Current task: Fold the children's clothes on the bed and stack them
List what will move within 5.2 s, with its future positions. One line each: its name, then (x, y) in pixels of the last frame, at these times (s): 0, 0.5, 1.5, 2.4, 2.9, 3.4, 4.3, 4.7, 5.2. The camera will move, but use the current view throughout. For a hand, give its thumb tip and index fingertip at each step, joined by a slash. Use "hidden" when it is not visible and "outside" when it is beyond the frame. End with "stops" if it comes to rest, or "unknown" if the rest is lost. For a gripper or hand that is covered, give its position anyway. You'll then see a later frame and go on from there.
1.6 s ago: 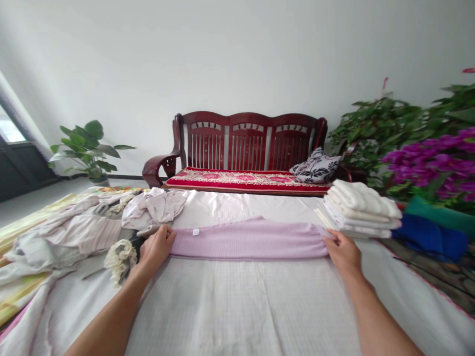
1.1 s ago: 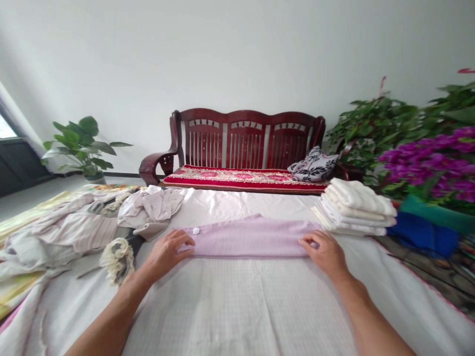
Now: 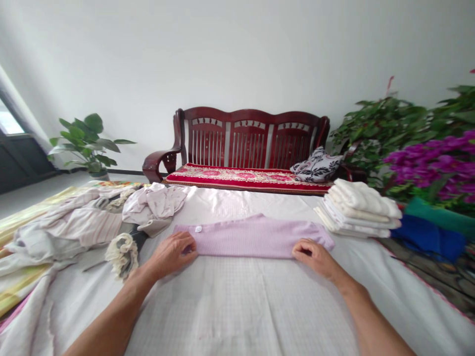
left hand: (194, 250)/(193, 253) (214, 248)/(218, 232) (235, 249)/(236, 231) (203, 242)/(204, 226) (187, 233)/(191, 220) (181, 252)/(192, 235) (228, 246)/(230, 246) (215, 246)/(222, 241) (256, 253)/(257, 234)
right hand: (293, 251)/(295, 256) (306, 245)/(305, 232) (293, 239)/(296, 228) (264, 235)/(268, 224) (277, 232)/(281, 224) (271, 234)/(266, 231) (227, 254)/(229, 227) (284, 218)/(283, 224) (303, 222)/(295, 222)

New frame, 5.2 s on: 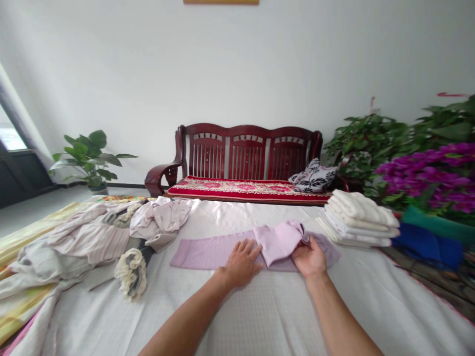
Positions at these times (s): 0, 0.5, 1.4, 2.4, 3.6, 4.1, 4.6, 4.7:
lilac children's pants: (266, 248) (264, 248) (253, 248) (251, 249) (254, 250) stops
left hand: (264, 266)/(263, 246) (217, 255)/(217, 239) (216, 238)/(210, 232) (186, 239)/(191, 230) (222, 257)/(222, 241) (219, 253)/(219, 239) (185, 244)/(182, 234) (186, 243)/(181, 233)
right hand: (308, 233)/(299, 233) (303, 232)/(297, 234) (263, 240)/(258, 235) (262, 243)/(257, 239) (301, 245)/(302, 237) (297, 245)/(299, 236) (288, 243)/(282, 236) (286, 244)/(279, 238)

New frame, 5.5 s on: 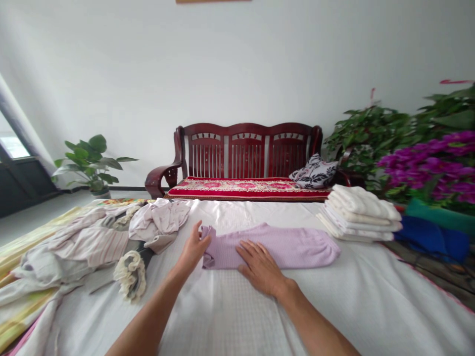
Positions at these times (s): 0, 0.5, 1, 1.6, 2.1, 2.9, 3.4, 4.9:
lilac children's pants: (269, 245) (271, 246) (272, 246) (272, 246) (272, 247) (272, 246) (275, 246) (289, 243)
left hand: (212, 235)/(202, 221) (209, 241)/(215, 232) (219, 248)/(221, 238) (226, 250)/(228, 239) (230, 260)/(231, 242) (230, 259)/(230, 242) (216, 249)/(210, 235) (259, 237)/(255, 231)
right hand: (240, 265)/(235, 248) (245, 268)/(238, 249) (238, 258)/(231, 242) (238, 251)/(236, 244) (245, 253)/(240, 247) (245, 255)/(240, 255) (249, 256)/(241, 252) unknown

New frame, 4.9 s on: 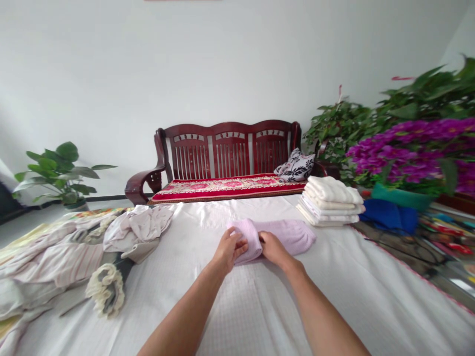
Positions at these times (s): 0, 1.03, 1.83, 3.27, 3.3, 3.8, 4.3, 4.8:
lilac children's pants: (269, 235) (268, 240) (227, 240) (230, 239) (229, 239) (232, 235) (238, 236) (236, 234)
left hand: (241, 234)/(237, 228) (240, 234)/(238, 233) (200, 233)/(198, 234) (196, 238)/(185, 231) (196, 238)/(186, 230) (205, 228)/(193, 221) (226, 226)/(222, 218) (220, 226)/(222, 220)

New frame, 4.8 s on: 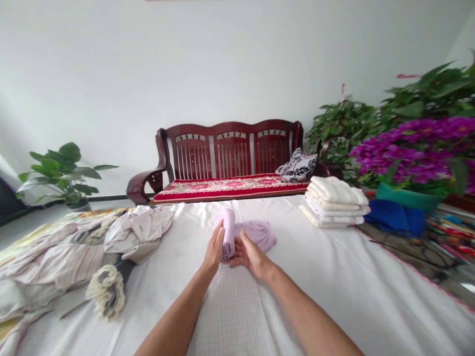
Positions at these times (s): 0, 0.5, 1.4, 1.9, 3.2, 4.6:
lilac children's pants: (238, 235) (246, 234) (247, 236) (245, 235) (243, 234) (246, 240)
left hand: (222, 227)/(224, 220) (244, 234)/(241, 223) (244, 243)/(245, 231) (237, 253)/(244, 236) (234, 259)/(248, 241) (243, 232)/(244, 221)
right hand: (242, 229)/(225, 239) (250, 225)/(241, 242) (257, 239)/(250, 228) (254, 253)/(247, 230) (262, 250)/(253, 247) (252, 236)/(252, 226)

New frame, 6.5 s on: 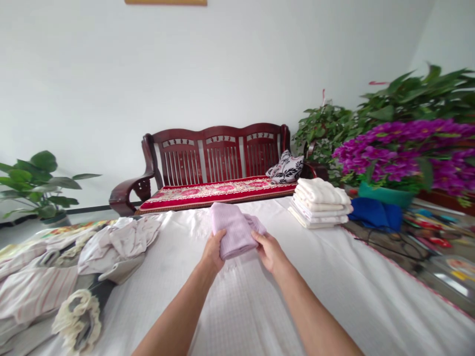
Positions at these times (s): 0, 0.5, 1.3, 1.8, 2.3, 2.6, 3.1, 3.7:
lilac children's pants: (235, 230) (223, 223) (254, 213) (259, 209) (263, 206) stops
left hand: (227, 230)/(226, 225) (218, 223)/(216, 220) (223, 247)/(214, 233) (224, 247)/(219, 233) (224, 247)/(220, 234) (224, 249)/(222, 237) (225, 251)/(226, 241) (220, 284)/(228, 268)

